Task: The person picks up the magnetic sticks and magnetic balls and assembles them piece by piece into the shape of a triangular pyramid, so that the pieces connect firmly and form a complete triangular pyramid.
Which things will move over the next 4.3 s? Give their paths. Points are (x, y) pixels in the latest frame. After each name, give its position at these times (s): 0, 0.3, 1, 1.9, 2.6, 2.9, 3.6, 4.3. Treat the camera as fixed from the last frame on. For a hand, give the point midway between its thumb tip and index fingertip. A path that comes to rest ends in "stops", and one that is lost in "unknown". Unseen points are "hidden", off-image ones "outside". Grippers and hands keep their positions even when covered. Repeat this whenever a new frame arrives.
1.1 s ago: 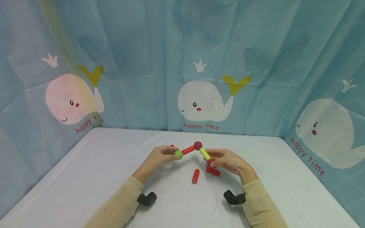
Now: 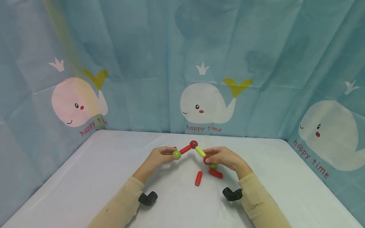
magnetic ball-and-stick assembly: (193, 147) (192, 147) (189, 152) stops
right hand: (200, 157) (199, 156) (197, 160) (196, 162) (205, 151) (211, 153) (214, 159) (214, 161)

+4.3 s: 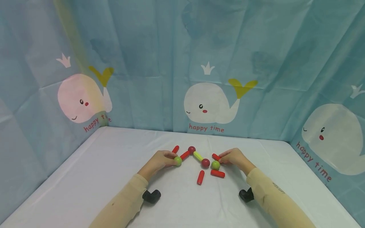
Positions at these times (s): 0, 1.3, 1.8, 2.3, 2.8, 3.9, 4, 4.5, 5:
red magnetic stick: (217, 158) (203, 155) (193, 162) (188, 164) stops
right hand: (217, 161) (204, 158) (193, 163) (187, 166) (187, 166) (200, 153) (204, 152) (212, 156) (214, 160)

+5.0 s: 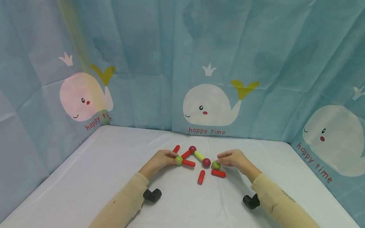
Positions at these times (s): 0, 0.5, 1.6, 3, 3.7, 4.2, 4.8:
green magnetic ball: (216, 165) (215, 165) (215, 165) (202, 165) (199, 166) stops
right hand: (214, 160) (213, 164) (212, 165) (199, 164) (197, 166) (196, 166) (208, 157)

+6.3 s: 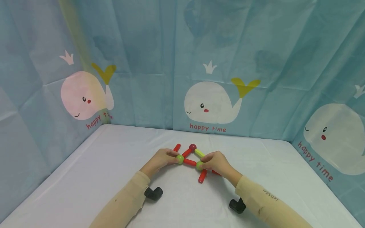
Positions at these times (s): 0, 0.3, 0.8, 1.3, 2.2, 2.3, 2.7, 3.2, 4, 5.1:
green magnetic ball: (200, 166) (200, 166) (199, 166) (199, 166) (199, 166) (199, 166) (201, 165) (203, 164) (217, 160) (222, 161)
left hand: (176, 160) (176, 159) (177, 158) (182, 158) (187, 165) (187, 165) (188, 164) (190, 165) (187, 164) (177, 155)
right hand: (196, 165) (195, 166) (194, 167) (193, 167) (194, 167) (194, 167) (196, 165) (198, 165) (214, 160) (218, 161)

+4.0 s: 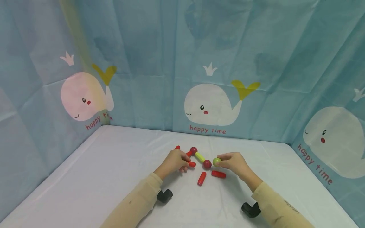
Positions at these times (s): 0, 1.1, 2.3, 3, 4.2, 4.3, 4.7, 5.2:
left hand: (187, 165) (176, 156) (176, 161) (177, 161) stops
right hand: (213, 162) (218, 163) (204, 161) (201, 164) (209, 164) (210, 164) (213, 169) (215, 174)

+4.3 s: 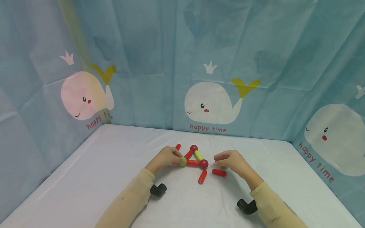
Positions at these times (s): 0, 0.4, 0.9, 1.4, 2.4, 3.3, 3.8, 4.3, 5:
red magnetic stick: (219, 172) (219, 172) (219, 173) (219, 174) (217, 166) (206, 154) (203, 153) (202, 154) (201, 155)
right hand: (211, 163) (213, 167) (216, 172) (218, 176) (214, 168) (203, 156) (200, 154) stops

